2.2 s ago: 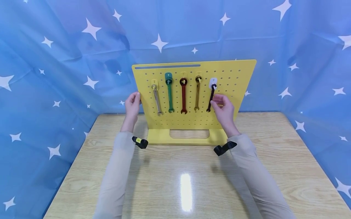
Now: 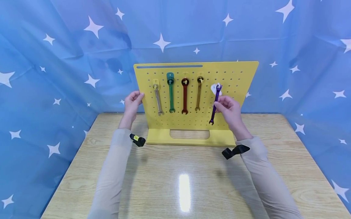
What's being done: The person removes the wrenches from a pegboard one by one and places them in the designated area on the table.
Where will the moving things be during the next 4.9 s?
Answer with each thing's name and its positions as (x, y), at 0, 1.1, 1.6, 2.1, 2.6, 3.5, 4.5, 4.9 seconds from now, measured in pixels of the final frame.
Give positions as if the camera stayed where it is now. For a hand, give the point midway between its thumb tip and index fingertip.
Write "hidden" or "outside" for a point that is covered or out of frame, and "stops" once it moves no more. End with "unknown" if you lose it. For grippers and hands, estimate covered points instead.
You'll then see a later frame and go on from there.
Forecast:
purple wrench: (215, 105) (223, 110) (238, 115) (250, 126) (253, 140) (250, 150) (249, 152) (248, 152)
white pegboard hook: (216, 89) (202, 135) stops
right hand: (219, 103) (227, 108) (242, 113) (253, 124) (257, 137) (253, 147) (252, 151) (254, 145)

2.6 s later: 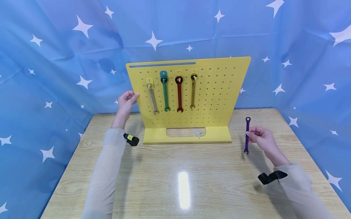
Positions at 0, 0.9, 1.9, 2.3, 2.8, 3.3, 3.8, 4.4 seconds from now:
purple wrench: (247, 135) (245, 145) (244, 148) stops
right hand: (252, 133) (249, 142) (248, 146) (249, 141) (242, 125) (229, 113) (216, 104) (204, 97)

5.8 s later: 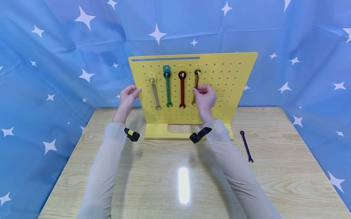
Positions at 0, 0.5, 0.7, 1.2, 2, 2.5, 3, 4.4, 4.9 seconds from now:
gold wrench: (196, 88) (195, 87) (195, 87) (196, 87) (195, 89) (195, 93) (197, 95) (198, 96) (212, 98)
right hand: (200, 88) (200, 88) (199, 88) (200, 88) (199, 89) (199, 92) (200, 93) (201, 93) (215, 96)

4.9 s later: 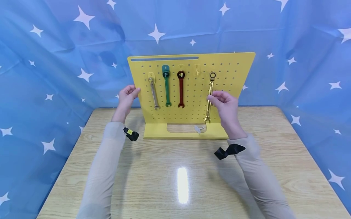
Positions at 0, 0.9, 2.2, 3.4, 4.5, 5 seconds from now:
gold wrench: (210, 97) (246, 110) (255, 139) (253, 143) (248, 141) (248, 141)
right hand: (214, 96) (251, 110) (258, 138) (254, 141) (257, 138) (247, 126)

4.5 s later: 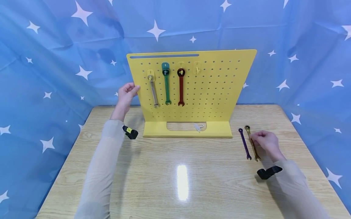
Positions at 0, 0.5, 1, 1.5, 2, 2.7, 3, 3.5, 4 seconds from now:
right hand: (257, 136) (248, 125) (237, 117) (226, 113) (215, 108) (201, 99) (195, 95) (189, 88) (185, 86)

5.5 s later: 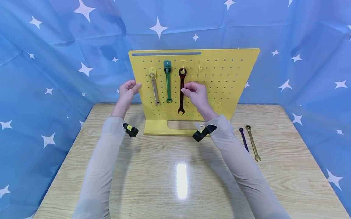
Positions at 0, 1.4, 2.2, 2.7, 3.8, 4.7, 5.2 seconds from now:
red wrench: (182, 91) (183, 93) (191, 95) (203, 99) (245, 109) (269, 127) (267, 135)
right hand: (186, 88) (187, 89) (195, 91) (207, 96) (250, 104) (274, 122) (271, 130)

